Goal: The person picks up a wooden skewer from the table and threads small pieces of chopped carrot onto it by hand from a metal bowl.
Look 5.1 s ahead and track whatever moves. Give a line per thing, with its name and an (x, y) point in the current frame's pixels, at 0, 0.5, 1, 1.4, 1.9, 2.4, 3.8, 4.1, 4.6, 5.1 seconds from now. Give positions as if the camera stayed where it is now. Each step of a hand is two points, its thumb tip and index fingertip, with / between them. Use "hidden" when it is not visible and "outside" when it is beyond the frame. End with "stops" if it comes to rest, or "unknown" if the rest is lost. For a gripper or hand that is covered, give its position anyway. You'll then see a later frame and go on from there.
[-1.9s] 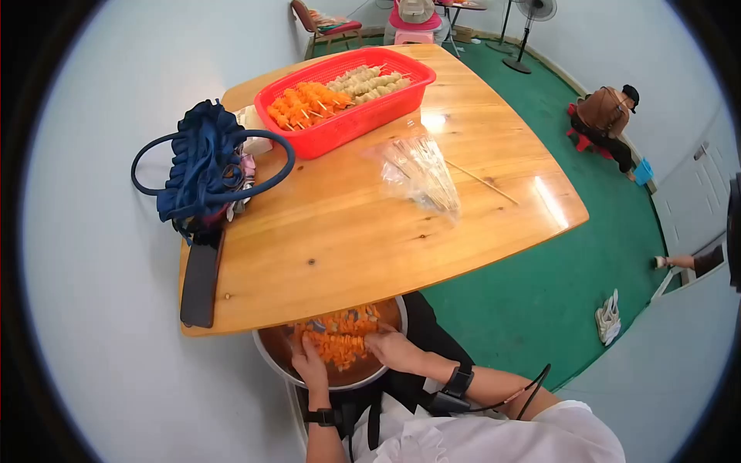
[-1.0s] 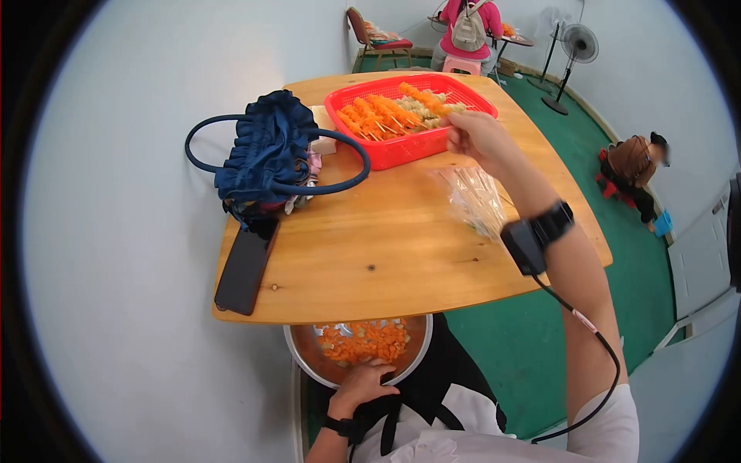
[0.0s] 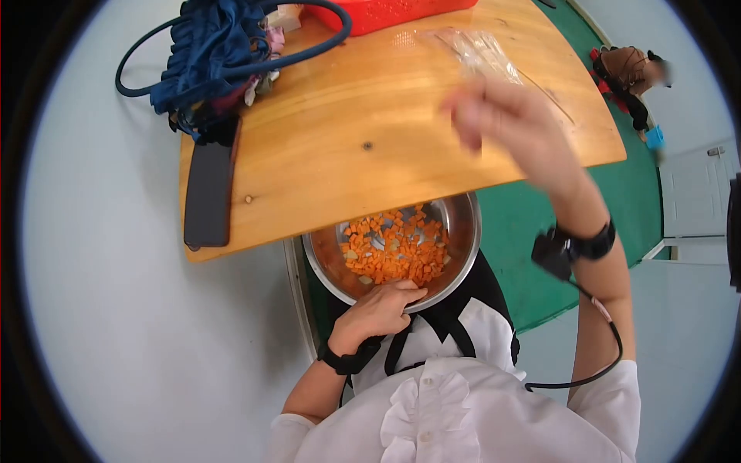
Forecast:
wooden skewer: (546, 96) (546, 96) (546, 96) (546, 96) (542, 95) (538, 94) (569, 136) (437, 256) (421, 278) (410, 276)
left hand: (401, 315)/(422, 291) (428, 318)/(429, 305) (415, 267)/(415, 248) (393, 284)/(392, 265) (396, 277)/(395, 268) (395, 286)/(394, 280) (384, 279)/(386, 274) (378, 275)/(376, 266) (385, 276)/(382, 268) (377, 273)/(373, 268)
right hand: (458, 112)/(443, 119) (427, 239)/(427, 232) (441, 275)/(429, 280) (440, 256)/(434, 249) (444, 248)/(441, 244) (548, 99)/(548, 99) (574, 124)/(564, 124) (419, 260)/(410, 253) (432, 285)/(406, 259) (423, 280)/(420, 279)

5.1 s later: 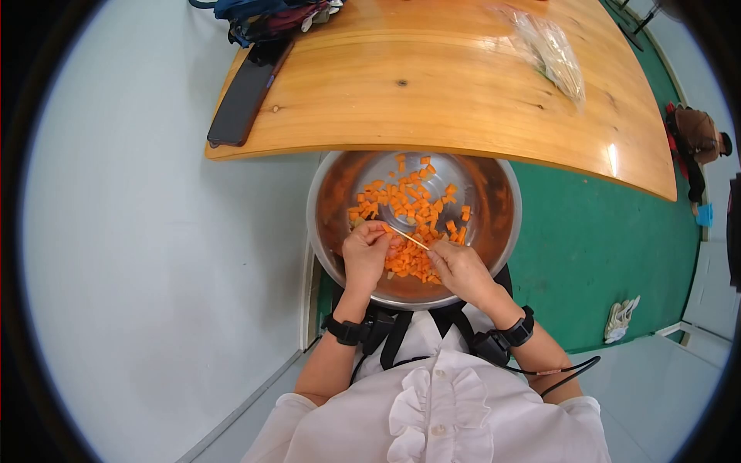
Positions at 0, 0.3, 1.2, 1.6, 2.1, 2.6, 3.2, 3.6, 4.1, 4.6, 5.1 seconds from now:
right hand: (432, 254)/(431, 252) (432, 254)/(429, 248) (428, 256)/(430, 257) (434, 254)/(436, 253) (427, 257)/(431, 262) (424, 258)/(424, 265) (430, 251)/(437, 254) (422, 264)/(419, 258) (420, 254)/(419, 245) (422, 250)/(416, 256) (426, 253)/(423, 250)

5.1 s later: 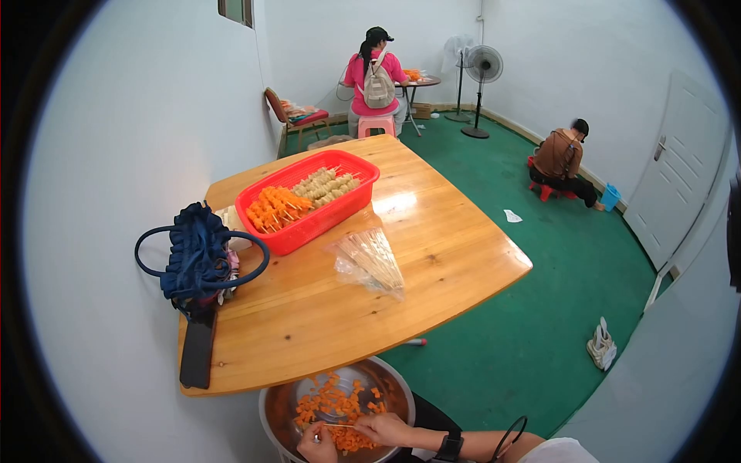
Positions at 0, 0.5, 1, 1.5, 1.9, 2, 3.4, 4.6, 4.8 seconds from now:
wooden skewer: (351, 426) (345, 425) (336, 425) (330, 422) stops
left hand: (324, 426)/(320, 423) (334, 427)/(330, 424) (327, 426)/(324, 424) (339, 428)/(338, 423) stops

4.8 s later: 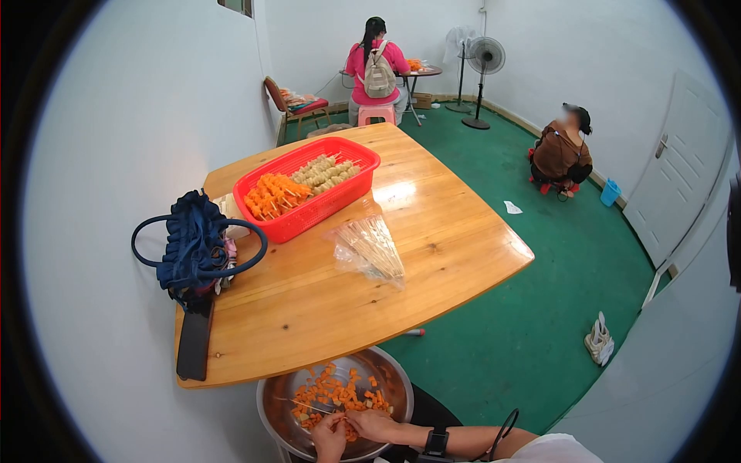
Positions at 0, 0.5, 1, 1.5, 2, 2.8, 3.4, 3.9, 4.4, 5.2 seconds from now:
wooden skewer: (328, 412) (334, 402) (340, 390) (341, 394) (336, 397) (335, 407) stops
carrot piece: hidden hidden (362, 398) (361, 402) (358, 405) (360, 413) stops
left hand: (340, 420)/(340, 413) (334, 416)/(329, 407) (331, 415)/(324, 404) (338, 402)/(337, 395) (313, 398)/(316, 396) (300, 398)/(301, 395) (301, 399)/(301, 394) (308, 403)/(307, 399) (305, 400)/(304, 397) (301, 397)/(312, 399)
right hand: (350, 422)/(351, 419) (355, 415)/(356, 411) (367, 400)/(370, 399) (366, 406)/(368, 405) (365, 408)/(367, 408) (366, 416)/(368, 414) (368, 417)/(371, 416) (369, 420)/(373, 419) (366, 419)/(373, 419) (361, 418)/(367, 421)

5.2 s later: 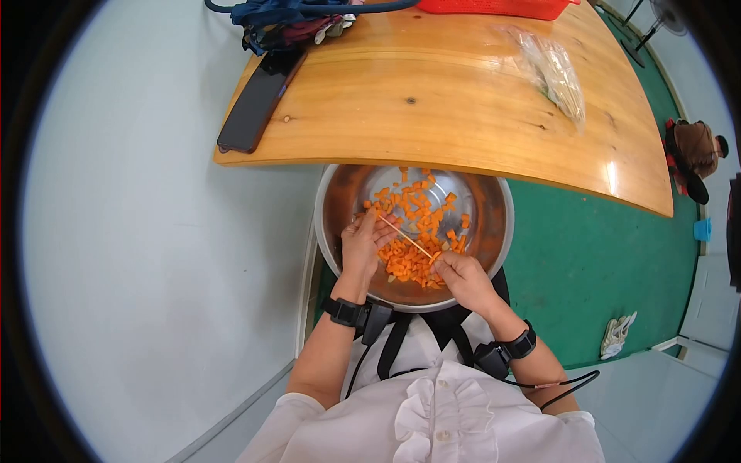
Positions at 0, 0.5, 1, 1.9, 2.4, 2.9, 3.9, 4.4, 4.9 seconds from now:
wooden skewer: (413, 242) (416, 242) (414, 234) (420, 225) (410, 231) (408, 233) (406, 238) (409, 241) (411, 243)
carrot piece: (377, 214) (382, 214) (407, 227) (439, 246) (431, 251) stops
left hand: (373, 208)/(384, 214) (378, 211)/(390, 215) (405, 224)/(413, 228) (379, 221)/(378, 213) (366, 210)/(368, 204) (372, 211)/(371, 200) (368, 213)/(369, 207) (372, 219)/(374, 212) (372, 222)/(374, 215)

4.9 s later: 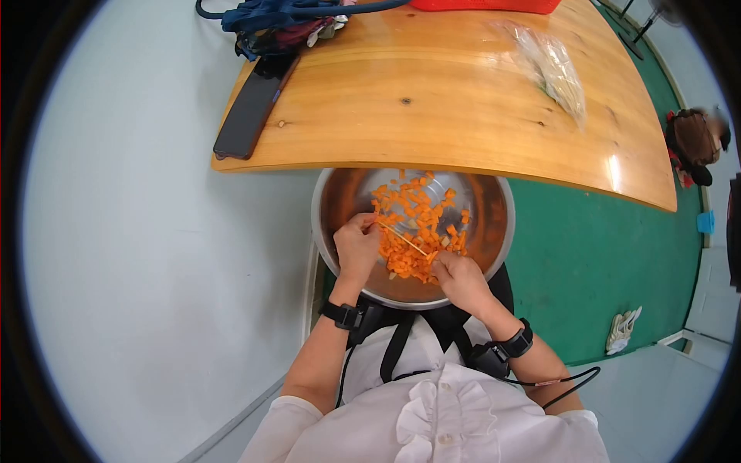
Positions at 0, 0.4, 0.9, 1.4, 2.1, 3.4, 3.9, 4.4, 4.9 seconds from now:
wooden skewer: (411, 244) (410, 243) (411, 237) (410, 238) (427, 216) (409, 240) stops
carrot piece: (434, 258) hidden hidden hidden (451, 240) hidden hidden hidden hidden
carrot piece: (431, 257) (430, 257) (431, 252) (438, 246) (449, 238) hidden hidden hidden hidden
carrot piece: (376, 220) (376, 217) (396, 228) (428, 251) (446, 235) hidden hidden hidden hidden
left hand: (372, 224)/(373, 216) (372, 223)/(374, 216) (395, 237)/(395, 225) (414, 257)/(421, 246) (412, 260)/(415, 245) (384, 234)/(385, 227) (375, 226)/(378, 219) (374, 225)/(370, 215) (365, 223)/(364, 216)
right hand: (435, 268)/(441, 269) (439, 268)/(443, 270) (439, 261)/(443, 264) (440, 262)/(444, 263) (452, 250)/(458, 252) (441, 268)/(446, 266) stops

